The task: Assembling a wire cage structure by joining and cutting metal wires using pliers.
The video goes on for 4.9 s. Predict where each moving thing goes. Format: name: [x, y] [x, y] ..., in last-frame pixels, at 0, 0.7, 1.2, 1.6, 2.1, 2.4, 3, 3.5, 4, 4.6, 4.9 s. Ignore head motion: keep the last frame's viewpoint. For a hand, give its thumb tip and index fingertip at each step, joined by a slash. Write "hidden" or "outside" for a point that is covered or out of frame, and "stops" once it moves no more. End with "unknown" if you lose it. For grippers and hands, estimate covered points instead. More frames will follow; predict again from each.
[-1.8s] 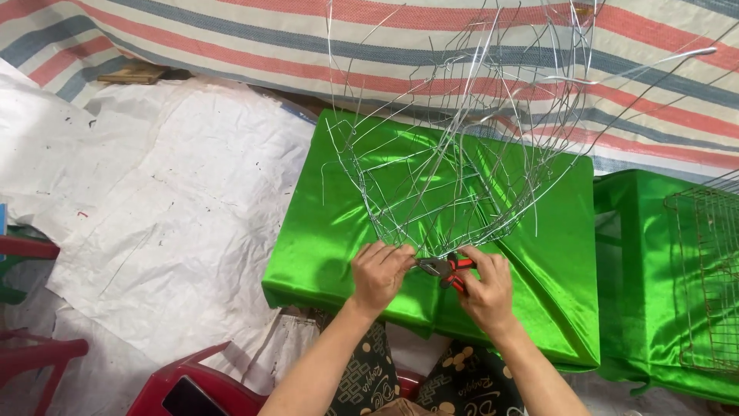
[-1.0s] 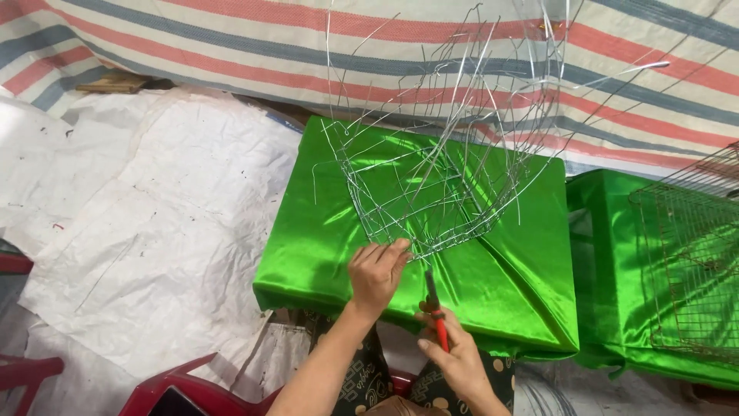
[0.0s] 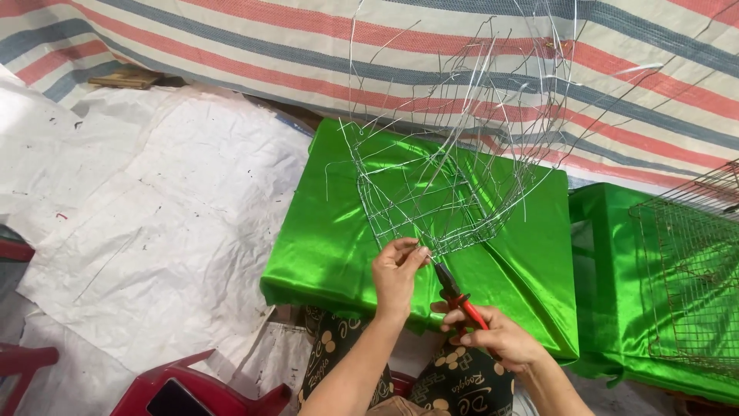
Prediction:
red-handled pliers: [457, 298] [463, 292] [458, 286] [459, 289] [457, 286] [461, 277] [453, 267] [472, 274] [462, 291] [476, 287] [496, 293]
left hand: [425, 251]/[419, 243] [423, 250]/[420, 243] [421, 251]/[420, 245] [423, 251]/[421, 244] [422, 251]/[420, 244] [421, 252]/[422, 245] [418, 245]/[419, 242] [403, 252]/[407, 243] [415, 259]/[418, 251] [429, 265]/[437, 259] [432, 262]/[430, 253]
right hand: [462, 342]/[445, 322] [472, 336]/[461, 332] [475, 332]/[466, 328] [474, 333]/[466, 330] [471, 325]/[471, 324] [486, 311]/[473, 312] [498, 293]/[497, 303] [500, 320]/[484, 294] [489, 326]/[470, 297] [489, 314]/[498, 298] [459, 282]/[461, 259]

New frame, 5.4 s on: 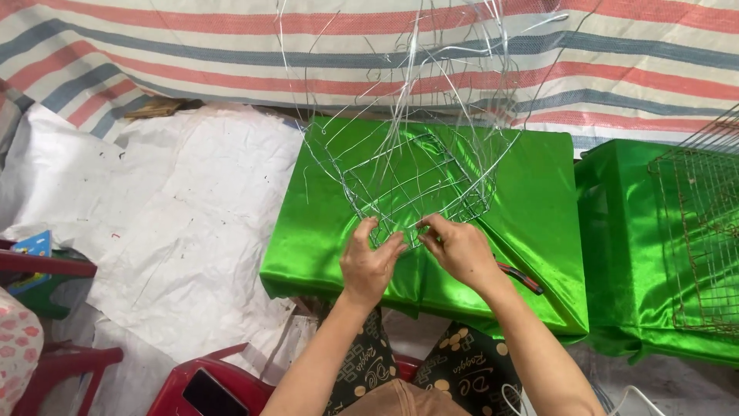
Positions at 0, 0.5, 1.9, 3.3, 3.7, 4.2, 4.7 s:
left hand: [404, 243]/[397, 238] [401, 235]/[389, 237] [361, 239]/[363, 231] [376, 240]/[380, 230] [394, 240]/[388, 233] [396, 241]/[399, 242] [396, 245]/[398, 239]
right hand: [427, 240]/[422, 229] [418, 242]/[419, 231] [406, 239]/[396, 231] [411, 244]/[406, 239] [416, 238]/[416, 229] [420, 239]/[423, 229] [416, 239]/[409, 229]

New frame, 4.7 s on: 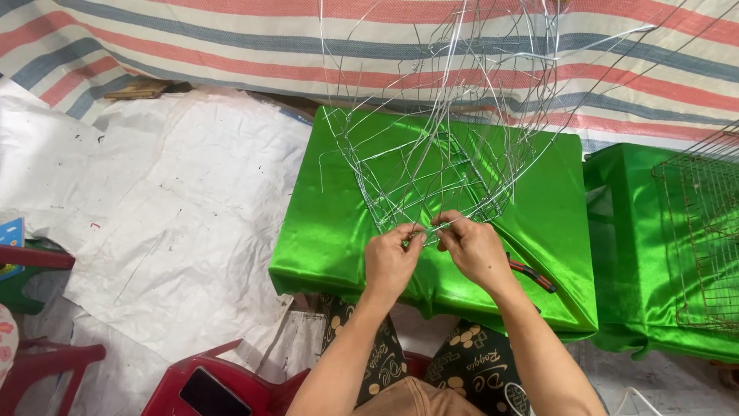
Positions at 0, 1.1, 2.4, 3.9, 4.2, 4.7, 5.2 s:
left hand: [422, 241]/[424, 235] [419, 235]/[422, 232] [411, 228]/[414, 222] [408, 225]/[411, 222] [407, 226]/[410, 223] [399, 237]/[400, 229] [397, 238]/[401, 228]
right hand: [439, 235]/[431, 225] [445, 231]/[436, 222] [421, 235]/[421, 232] [421, 239]/[418, 221] [420, 226]/[427, 207] [426, 227]/[417, 218] [425, 231]/[418, 223]

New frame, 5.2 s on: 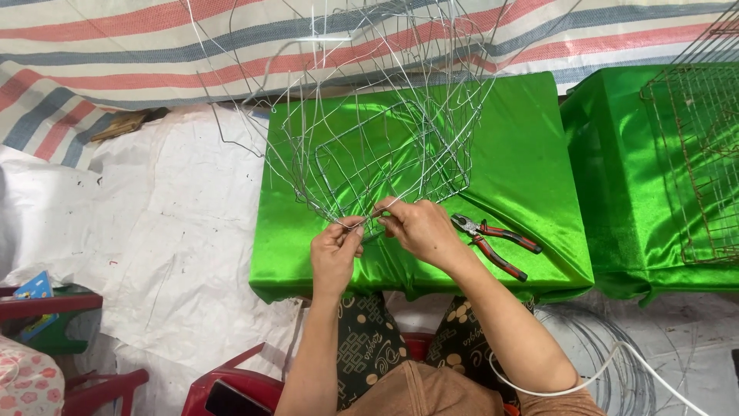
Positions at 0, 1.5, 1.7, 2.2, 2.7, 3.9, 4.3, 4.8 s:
left hand: [358, 231]/[361, 221] [357, 231]/[359, 224] [356, 230]/[358, 224] [353, 231]/[357, 224] [353, 234]/[357, 229] [356, 238]/[360, 233] [357, 242]/[355, 240] [359, 240]/[356, 240]
right hand: [384, 220]/[375, 213] [379, 227]/[368, 222] [378, 228]/[369, 223] [375, 229]/[367, 222] [377, 229]/[366, 221] [375, 234]/[364, 227] [372, 235]/[361, 229] [378, 232]/[367, 221]

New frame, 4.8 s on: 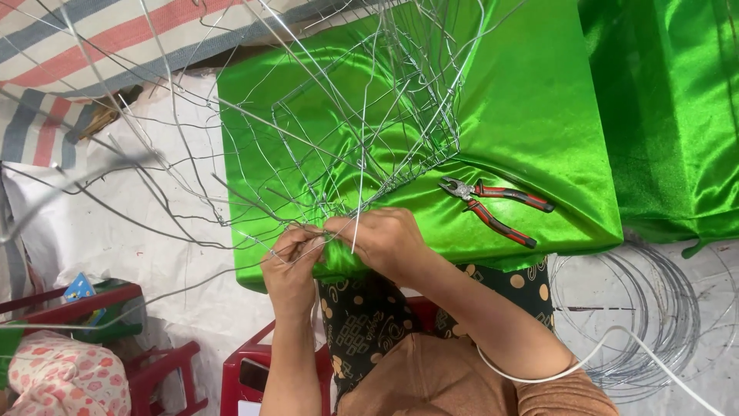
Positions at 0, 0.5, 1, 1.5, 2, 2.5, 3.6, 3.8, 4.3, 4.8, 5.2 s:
unfinished silver wire cage: [312, 116] [312, 117] [314, 116] [310, 113] [314, 119] [313, 118] [331, 135] [324, 137] [334, 143] [334, 147] [325, 150]
left hand: [323, 239]/[319, 238] [317, 241]/[321, 240] [316, 244]/[322, 243] [318, 239]/[327, 242] [321, 238]/[328, 243] [324, 245]/[329, 248] [343, 235]/[343, 228] [335, 240]/[337, 236] [346, 251]/[352, 244] [354, 252]/[366, 251] [344, 250]/[343, 258]
right hand: [336, 232]/[321, 221] [337, 231]/[322, 226] [339, 234]/[329, 229] [342, 235]/[333, 231] [337, 237]/[327, 232] [340, 234]/[333, 230] [376, 209]/[381, 216] [380, 217]/[385, 218] [393, 233]/[392, 228] [382, 247]/[379, 243] [376, 247]/[374, 246]

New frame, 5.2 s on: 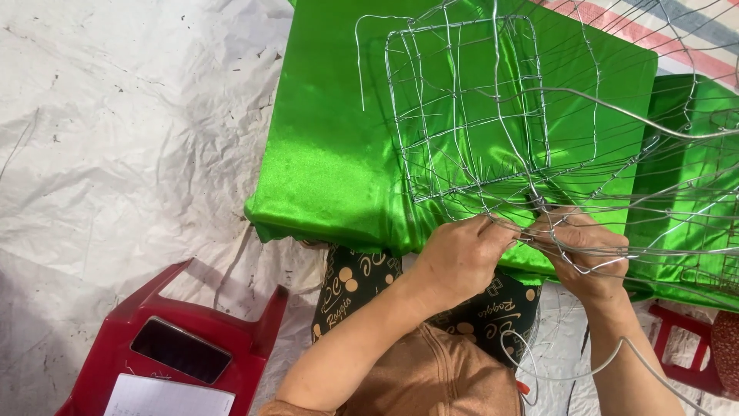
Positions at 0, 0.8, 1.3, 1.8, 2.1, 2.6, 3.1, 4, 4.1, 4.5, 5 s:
red-handled pliers: [539, 203] [539, 203] [539, 203] [539, 203] [539, 203] [539, 203] [534, 214] [529, 284] [497, 293] [452, 271] [454, 253]
unfinished silver wire cage: [531, 121] [535, 113] [553, 99] [565, 95] [568, 90] [554, 91] [523, 92] [492, 96] [486, 95] [499, 95] [496, 94]
left hand: [496, 236]/[501, 245] [505, 224]/[509, 221] [497, 224]/[491, 196] [498, 208]/[499, 212] [506, 205]/[498, 220] [488, 203]/[486, 218] [484, 212]/[477, 227] [445, 227]/[454, 223] [440, 228]/[447, 222] [453, 229]/[463, 222] [454, 222]/[453, 221]
right hand: [531, 243]/[534, 243] [516, 229]/[525, 218] [516, 216]/[514, 212] [542, 210]/[525, 199] [548, 206]/[523, 205] [543, 228]/[528, 217] [551, 235]/[574, 225] [569, 318]/[552, 296] [542, 327]/[533, 322] [487, 291]/[489, 284] [500, 268]/[512, 265]

